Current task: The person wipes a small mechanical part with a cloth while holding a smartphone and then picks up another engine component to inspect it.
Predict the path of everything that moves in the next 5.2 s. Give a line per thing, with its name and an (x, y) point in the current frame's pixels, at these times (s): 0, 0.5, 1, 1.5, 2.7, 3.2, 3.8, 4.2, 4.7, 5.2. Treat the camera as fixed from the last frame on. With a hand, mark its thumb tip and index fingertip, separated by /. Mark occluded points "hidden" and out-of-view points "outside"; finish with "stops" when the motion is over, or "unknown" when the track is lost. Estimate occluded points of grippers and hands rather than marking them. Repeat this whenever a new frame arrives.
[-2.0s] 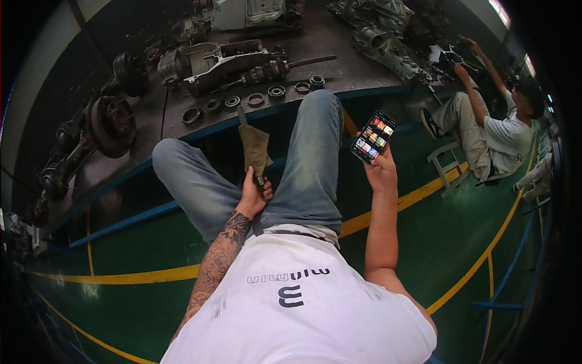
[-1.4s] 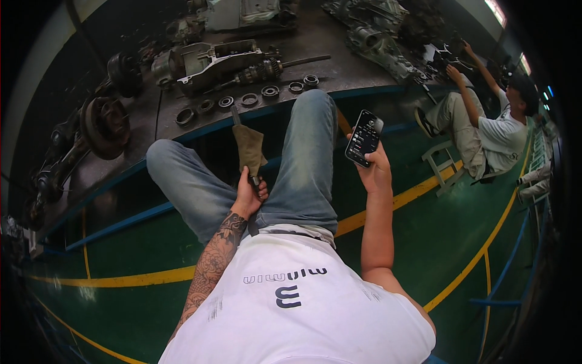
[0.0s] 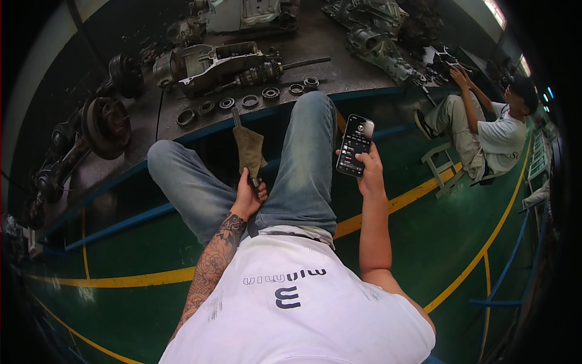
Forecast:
right hand: (357, 156)/(357, 136) (358, 154)/(356, 136) (358, 157)/(355, 137) (358, 155)/(354, 138) (362, 151)/(361, 138) (358, 158)/(354, 138) (361, 155)/(352, 137) (358, 157)/(351, 138) (358, 156)/(352, 139) (372, 144)/(356, 140)

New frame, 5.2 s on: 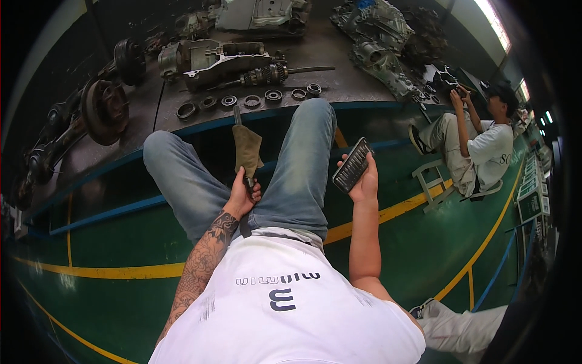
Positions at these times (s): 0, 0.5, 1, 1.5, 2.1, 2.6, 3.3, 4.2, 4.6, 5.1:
right hand: (370, 154)/(355, 149) (375, 154)/(355, 147) (374, 155)/(356, 146) (371, 157)/(356, 144) (390, 157)/(362, 140) (388, 159)/(362, 149) (389, 159)/(360, 150) (377, 158)/(355, 148) stops

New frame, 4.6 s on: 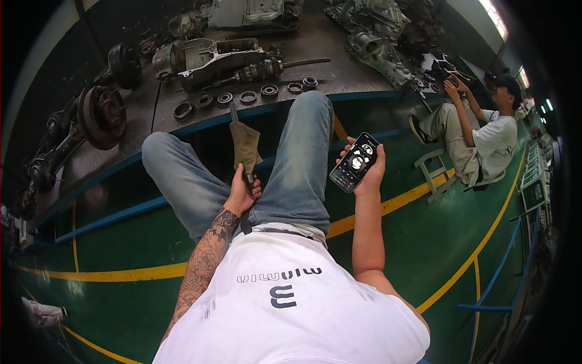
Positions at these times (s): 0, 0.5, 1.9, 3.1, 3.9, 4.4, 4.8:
black smartphone: (356, 163) (356, 162) (352, 162) (354, 143) (358, 144) (359, 161) (360, 163)
right hand: (381, 145)/(352, 139) (377, 146)/(351, 139) (375, 148)/(362, 146) (382, 146)/(356, 131) (369, 146)/(359, 133) (385, 148)/(367, 143) (386, 148)/(366, 148)

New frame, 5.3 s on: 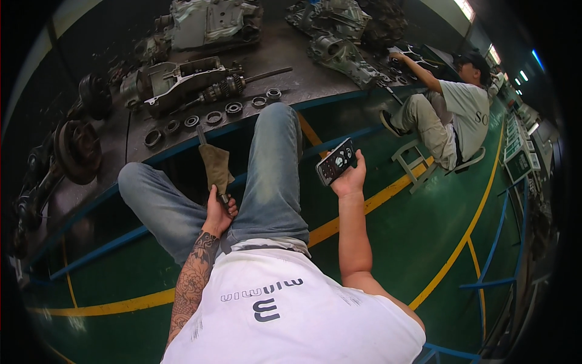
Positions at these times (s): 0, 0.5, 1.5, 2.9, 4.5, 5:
black smartphone: (336, 162) (332, 164) (321, 163) (330, 147) stops
right hand: (359, 151)/(338, 147) (353, 150)/(338, 148) (338, 151)/(327, 148) (336, 167)/(331, 136) (333, 166)/(329, 136) (327, 171)/(326, 139)

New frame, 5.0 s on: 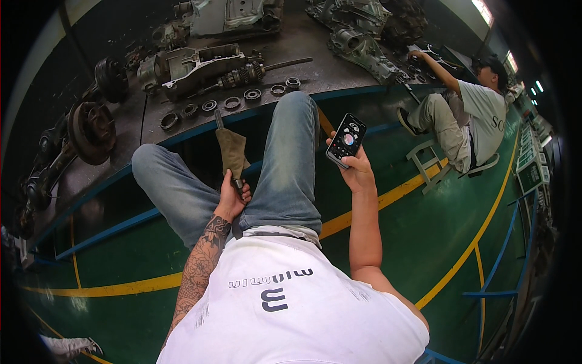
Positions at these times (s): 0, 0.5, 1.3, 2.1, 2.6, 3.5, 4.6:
black smartphone: (346, 141) (347, 140) (346, 142) (348, 147) (358, 159) (347, 151) (352, 157)
right hand: (344, 161)/(344, 129) (356, 155)/(347, 127) (354, 152)/(345, 131) (357, 147)/(347, 135) (378, 144)/(361, 143) (372, 145)/(354, 138) (376, 146)/(356, 143)

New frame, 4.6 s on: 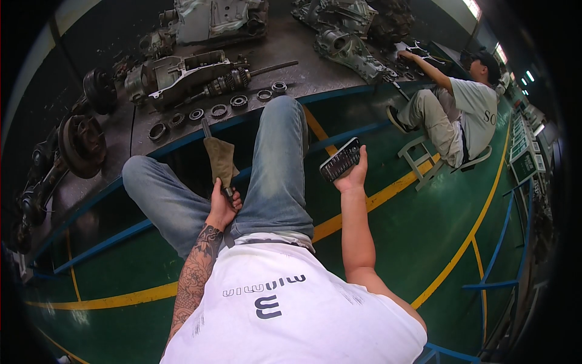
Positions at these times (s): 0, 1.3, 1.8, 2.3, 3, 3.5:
black smartphone: (341, 159) (343, 143) (344, 142) (344, 143) (342, 142) (339, 143)
right hand: (365, 147)/(345, 144) (334, 161)/(342, 135) (343, 154)/(341, 137) (339, 156)/(342, 137) (337, 160)/(339, 134) (343, 155)/(339, 135)

